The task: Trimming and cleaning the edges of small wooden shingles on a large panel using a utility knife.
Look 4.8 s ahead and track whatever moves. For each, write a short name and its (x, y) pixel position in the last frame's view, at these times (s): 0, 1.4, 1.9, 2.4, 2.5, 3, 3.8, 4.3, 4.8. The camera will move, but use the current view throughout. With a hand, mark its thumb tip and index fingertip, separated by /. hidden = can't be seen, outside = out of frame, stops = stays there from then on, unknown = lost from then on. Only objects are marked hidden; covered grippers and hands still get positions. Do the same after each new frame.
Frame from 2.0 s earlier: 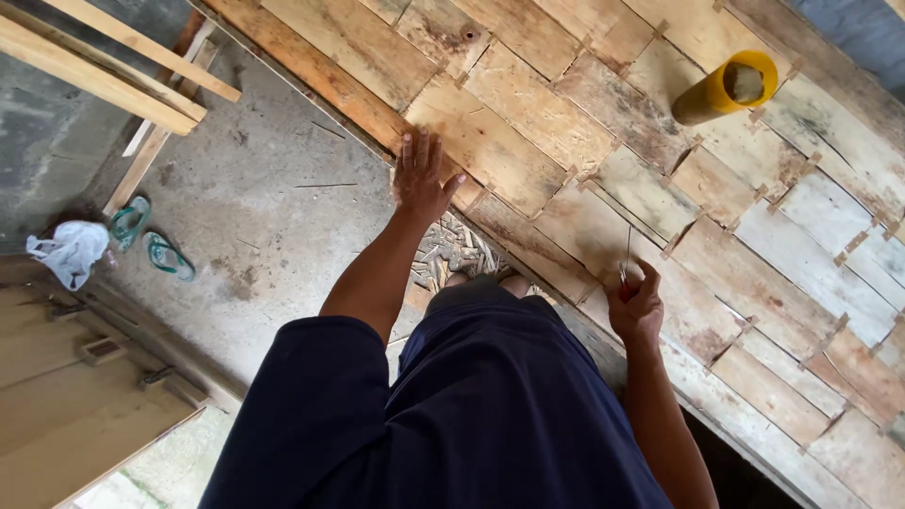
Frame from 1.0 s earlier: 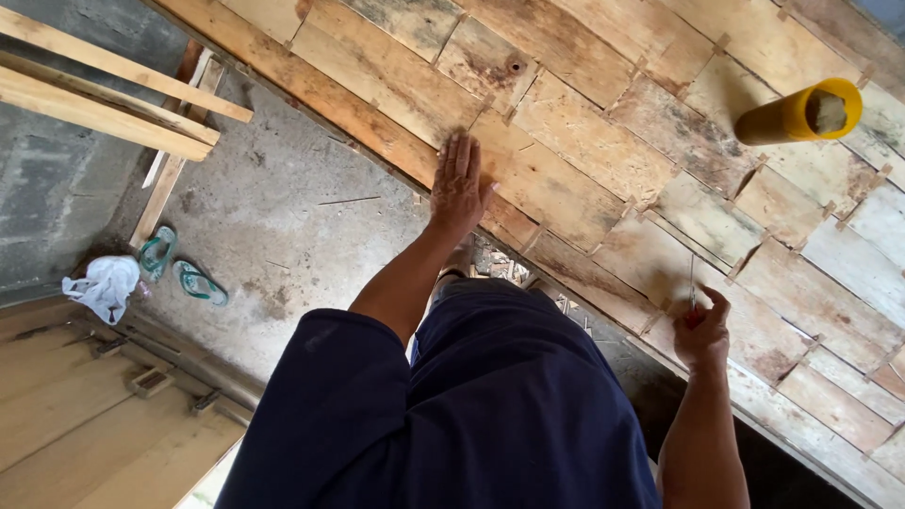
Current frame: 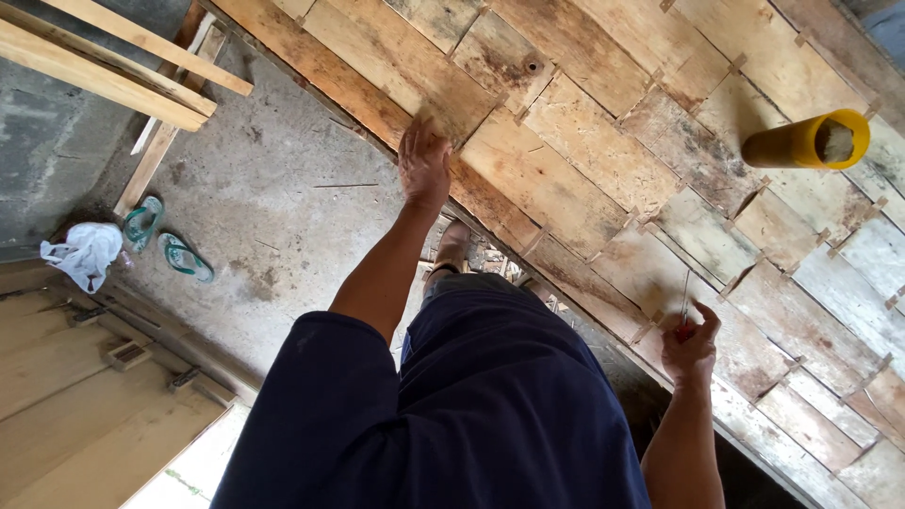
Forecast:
left hand: (448, 141)/(448, 138) (511, 188)/(500, 139) (546, 198)/(544, 148) (601, 260)/(625, 223) (613, 254)/(634, 215) (650, 211)/(648, 212) (664, 178)/(670, 177) (628, 230)/(649, 203) (639, 252)/(656, 203)

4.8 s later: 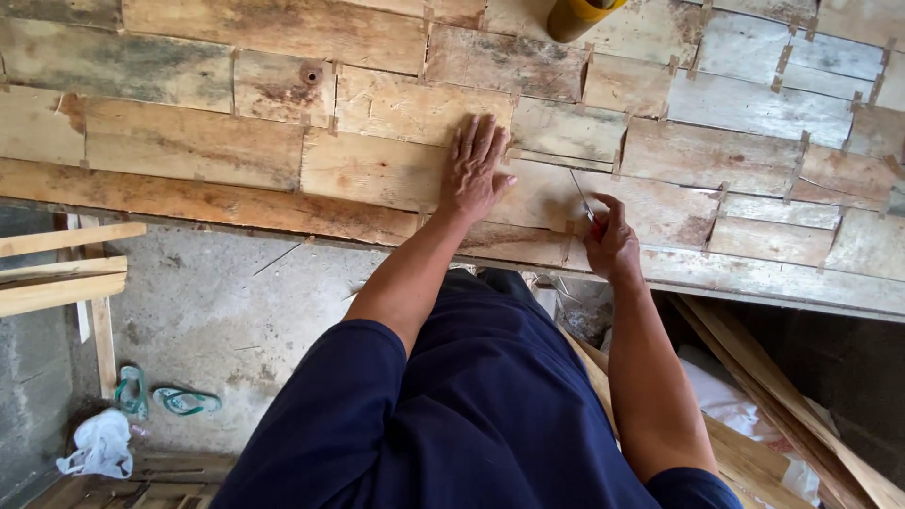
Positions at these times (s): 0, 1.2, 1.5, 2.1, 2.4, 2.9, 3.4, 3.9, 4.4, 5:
red utility knife: (594, 223) (597, 224) (560, 209) (505, 139) (516, 127) (504, 133) (502, 139) (517, 142) (511, 174) (470, 166)
left hand: (517, 179)/(502, 123) (483, 253)/(475, 191) (479, 273)/(473, 216) (483, 252)/(464, 199) (475, 274)/(457, 215) (473, 274)/(455, 214) (472, 278)/(454, 215) (469, 276)/(456, 221) (457, 267)/(444, 220) (439, 282)/(423, 236)
right hand: (590, 233)/(599, 197) (581, 233)/(607, 197) (551, 212)/(559, 202) (487, 145)/(491, 145) (498, 135)/(498, 134) (487, 144)/(491, 141) (486, 149)/(489, 146) (502, 158)/(509, 153) (499, 191)/(507, 185) (456, 177)/(467, 171)

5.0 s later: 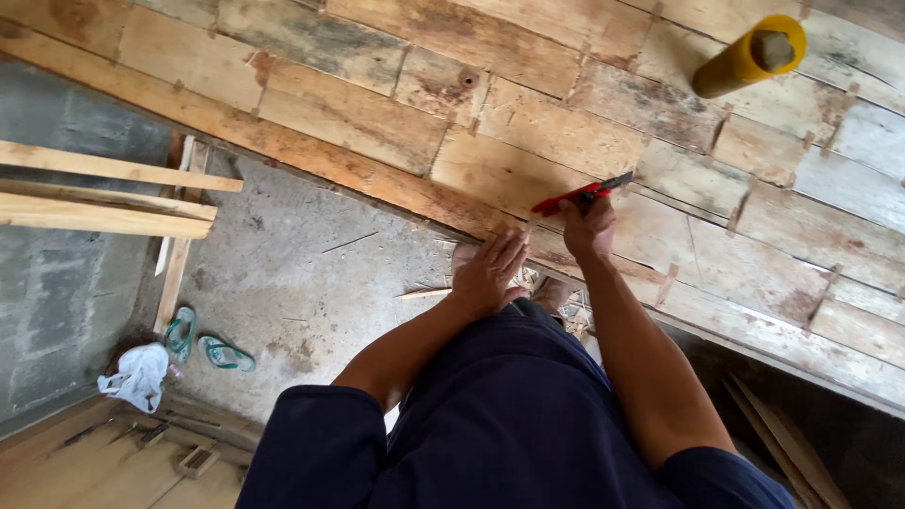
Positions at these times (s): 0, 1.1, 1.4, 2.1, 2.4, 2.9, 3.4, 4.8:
red utility knife: (581, 194) (565, 235) (556, 239) (506, 164) (472, 141) (467, 137) (520, 105) (576, 101)
left hand: (525, 292)/(523, 245) (490, 311)/(510, 272) (489, 311)/(508, 272) (461, 234)/(442, 189) (451, 224)/(431, 177) (439, 225)/(420, 181) (432, 227)/(418, 186) (523, 189)/(517, 138)
right hand: (565, 201)/(577, 198) (552, 244)/(563, 242) (543, 252)/(553, 248) (489, 174)/(498, 170) (458, 151)/(473, 146) (455, 148)/(467, 142) (499, 106)/(503, 106) (555, 110)/(569, 105)

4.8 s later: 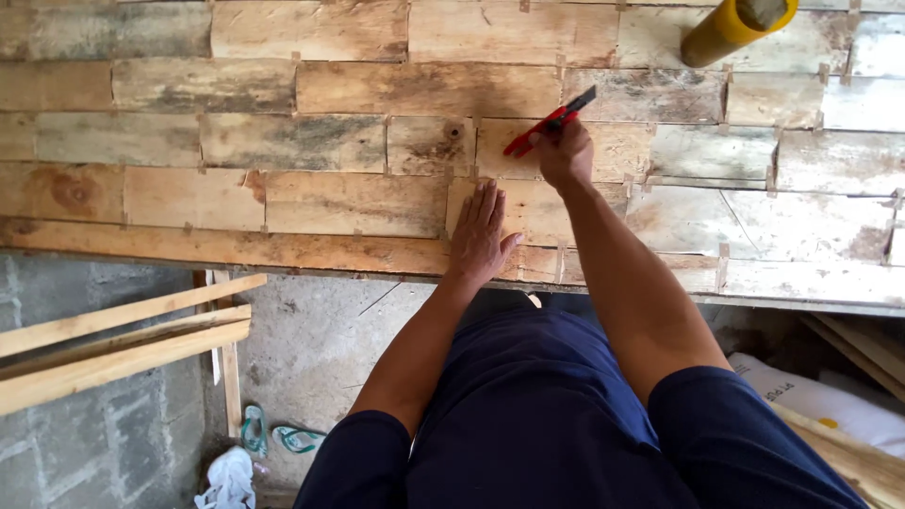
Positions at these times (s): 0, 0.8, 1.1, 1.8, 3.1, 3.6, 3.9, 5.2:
red utility knife: (550, 123) (702, 258) (808, 238) (829, 158) (804, 140) (802, 153) (805, 155) (828, 113)
left hand: (522, 237)/(499, 191) (555, 230)/(530, 182) (640, 251)/(640, 198) (716, 262)/(727, 224) (740, 261)/(763, 208) (727, 258)/(759, 207) (719, 263)/(758, 208) (717, 269)/(761, 212)
right hand: (532, 139)/(545, 130) (679, 257)/(688, 253) (789, 228)/(807, 228) (809, 169)/(823, 162) (784, 156)/(802, 144) (787, 170)/(797, 160) (792, 170)/(804, 159) (810, 121)/(823, 116)

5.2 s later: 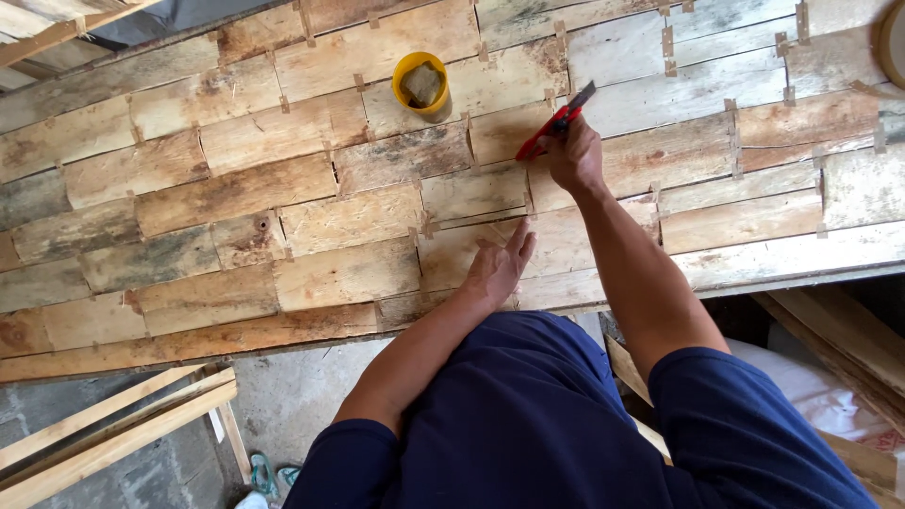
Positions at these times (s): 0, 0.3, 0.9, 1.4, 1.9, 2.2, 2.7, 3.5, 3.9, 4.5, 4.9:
red utility knife: (556, 123) (592, 104) (607, 98) (596, 105) (627, 89) (619, 68) (610, 81) (617, 263) (713, 284) (636, 271) (628, 420)
left hand: (517, 293)/(533, 231) (520, 293)/(533, 228) (515, 288)/(531, 230) (515, 293)/(531, 233) (515, 295)/(529, 233) (514, 293)/(531, 234) (511, 291)/(529, 234) (529, 292)/(521, 235) (511, 273)/(514, 244) (532, 292)/(528, 242) (573, 357)/(618, 332)
right hand: (544, 135)/(553, 127) (587, 106)/(587, 105) (590, 115)/(602, 107) (583, 123)/(596, 112) (611, 96)/(622, 87) (598, 82)/(613, 72) (591, 88)/(603, 77) (596, 267)/(598, 258) (696, 275)/(702, 274) (625, 275)/(632, 278) (616, 414)/(618, 420)

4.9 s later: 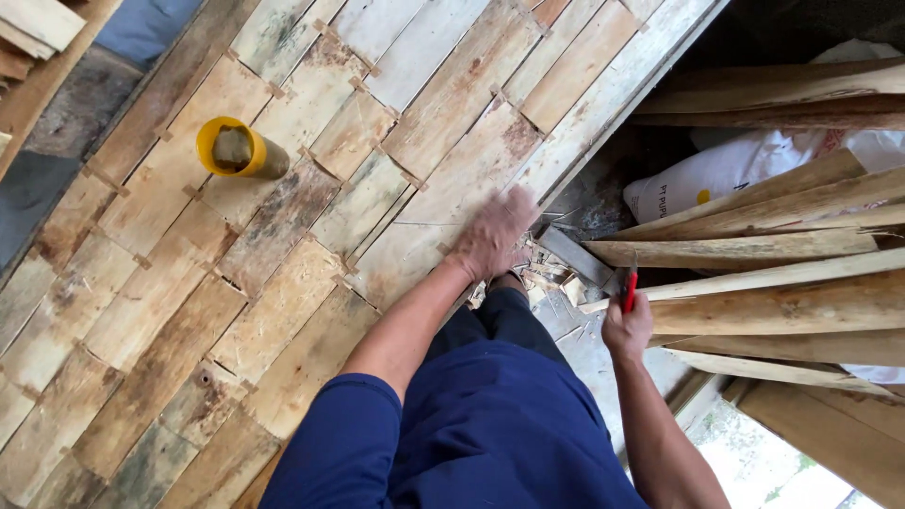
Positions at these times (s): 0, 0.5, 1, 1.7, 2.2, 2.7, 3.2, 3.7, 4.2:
red utility knife: (629, 290) (611, 328) (613, 302) (616, 298) (618, 280) (600, 194) (527, 60) (507, 47) (499, 58)
left hand: (533, 271)/(549, 223) (516, 222)/(505, 171) (423, 231)/(425, 218) (466, 274)/(427, 235) (454, 256)/(422, 217) (483, 231)/(450, 187) (511, 167)/(503, 126) (517, 169)/(503, 125) (523, 170)/(505, 128)
right hand: (616, 293)/(623, 297) (596, 336)/(601, 336) (599, 309)/(606, 310) (599, 308)/(606, 310) (612, 271)/(597, 282) (567, 202)/(569, 198) (508, 91)/(512, 82) (495, 79)/(496, 67) (495, 93)/(499, 85)

